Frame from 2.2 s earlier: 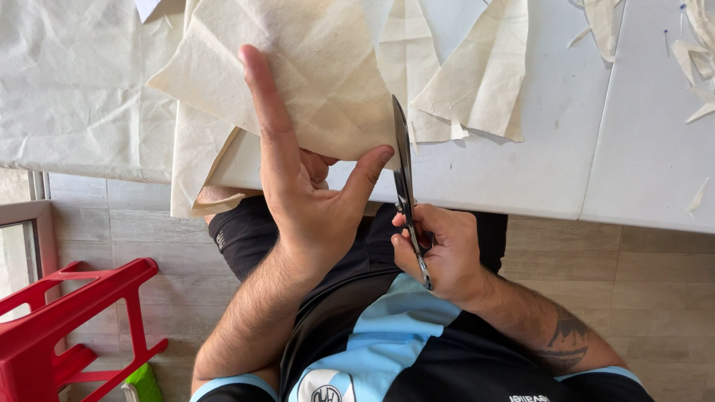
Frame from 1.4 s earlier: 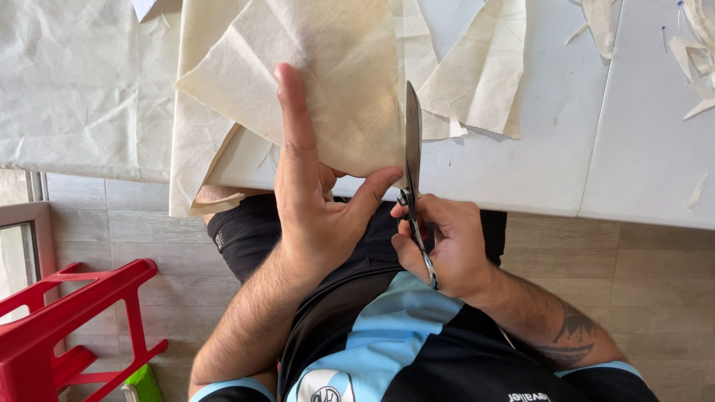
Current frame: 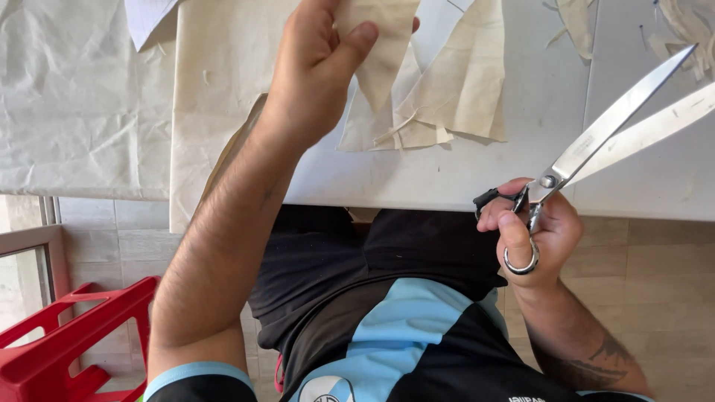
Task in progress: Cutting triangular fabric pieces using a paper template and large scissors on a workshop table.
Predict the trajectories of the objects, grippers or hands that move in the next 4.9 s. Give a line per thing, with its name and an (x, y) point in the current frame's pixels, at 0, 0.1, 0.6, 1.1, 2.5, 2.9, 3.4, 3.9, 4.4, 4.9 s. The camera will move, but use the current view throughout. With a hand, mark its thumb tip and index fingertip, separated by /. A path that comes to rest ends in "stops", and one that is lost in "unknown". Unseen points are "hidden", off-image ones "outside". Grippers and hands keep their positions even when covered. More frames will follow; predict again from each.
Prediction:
large metal scissors: (553, 176) (551, 178) (594, 167) (585, 170) (469, 147) (456, 166) (470, 158) (439, 223) stops
cream fabric triangle: (380, 39) (403, 30) (439, 23) stops
cream fabric triangle: (374, 121) (374, 121) (374, 121) (372, 101) (383, 214) (359, 183) (348, 169) (306, 145) (314, 152) (315, 151)
left hand: (372, 23)/outside (392, 3)/outside (369, 55)/(368, 3) (352, 68)/(350, 25) (357, 227)/(336, 165) (364, 193)/(335, 130) (369, 207)/(312, 106) (350, 193)/(249, 70) (359, 200)/(272, 80) (360, 198)/(276, 79)
right hand: (505, 211)/(503, 193) (503, 210)/(502, 194) (541, 195)/(538, 180) (535, 194)/(532, 180) (430, 220)/(425, 182) (418, 220)/(421, 187) (430, 209)/(433, 180) (440, 266)/(434, 243) (442, 260)/(440, 244) (446, 261)/(444, 244)

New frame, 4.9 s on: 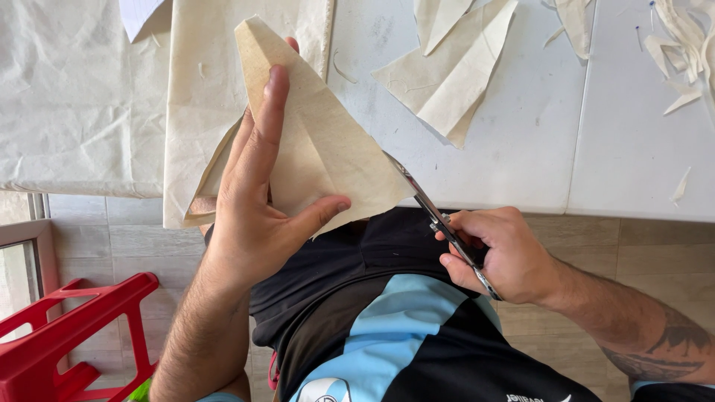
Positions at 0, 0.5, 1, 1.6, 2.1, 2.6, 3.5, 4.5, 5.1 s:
large metal scissors: (437, 218) (439, 219) (440, 221) (440, 210) (440, 209) (444, 206) (446, 198) (444, 192) (443, 186)
cream fabric triangle: (314, 145) (314, 143) (317, 143) (355, 161) (354, 160) (356, 160) (396, 180) (401, 188) (399, 187)
left hand: (359, 192)/(276, 69) (356, 197)/(277, 73) (357, 199)/(280, 73) (371, 212)/(326, 99) (369, 210)/(322, 96) (371, 214)/(324, 98) (395, 238)/(375, 126) (399, 246)/(389, 134) (397, 247)/(386, 135)
right hand: (443, 257)/(442, 240) (448, 258)/(450, 248) (448, 259)/(450, 249) (443, 247)/(440, 235) (446, 247)/(447, 238) (448, 245)/(454, 240) (444, 235)/(454, 229) (445, 226)/(448, 220) (444, 221)/(445, 213)

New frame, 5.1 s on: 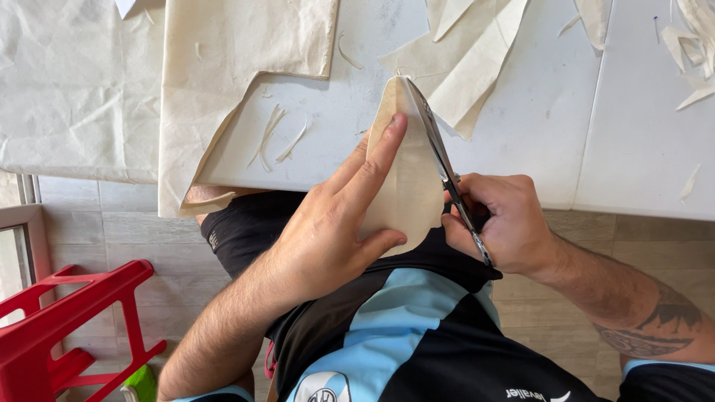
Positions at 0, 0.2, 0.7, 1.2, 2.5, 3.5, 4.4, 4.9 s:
large metal scissors: (449, 179) (450, 178) (453, 173) (453, 171) (548, 96) (497, 136) (414, 197) (412, 192)
cream fabric triangle: (406, 179) (406, 178) (415, 190) (413, 194) (372, 170) (316, 96) (306, 85) (302, 84)
left hand: (401, 240)/(394, 123) (402, 240)/(396, 124) (399, 250)/(409, 136) (389, 251)/(414, 137) (319, 189)/(285, 100) (355, 140)/(289, 84) (379, 143)/(287, 85) (381, 142)/(286, 84)
right hand: (449, 214)/(450, 206) (448, 215)/(451, 207) (454, 206)/(451, 197) (448, 207)/(450, 191) (483, 148)/(488, 118) (432, 188)/(441, 161) (406, 233)/(404, 218) (407, 231)/(409, 221)

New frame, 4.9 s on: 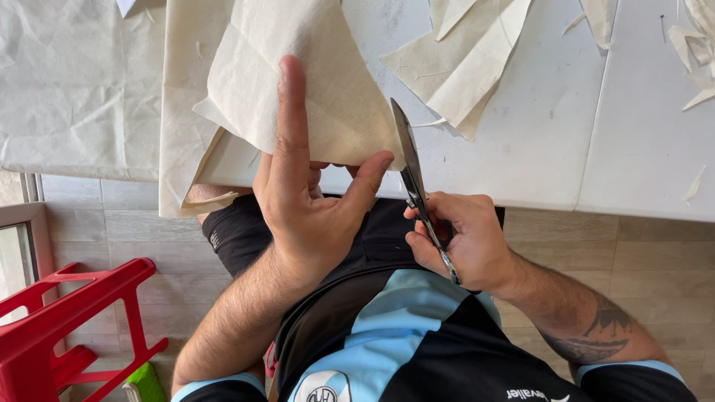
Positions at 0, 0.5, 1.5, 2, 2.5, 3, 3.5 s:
large metal scissors: (414, 192) (415, 190) (423, 191) (471, 171) (454, 182) (441, 180) (450, 170)
cream fabric triangle: (304, 83) (301, 83) (335, 101) (350, 106) (358, 148) (386, 184) (398, 193)
left hand: (383, 142)/(288, 83) (385, 147)/(286, 81) (400, 174)/(330, 111) (411, 191)/(343, 123) (370, 162)/(296, 90) (383, 185)/(336, 142) (393, 192)/(351, 147)
right hand: (410, 231)/(411, 221) (409, 233)/(411, 226) (417, 229)/(413, 218) (432, 216)/(433, 189) (414, 229)/(420, 197) (418, 232)/(419, 221) (427, 221)/(438, 221)

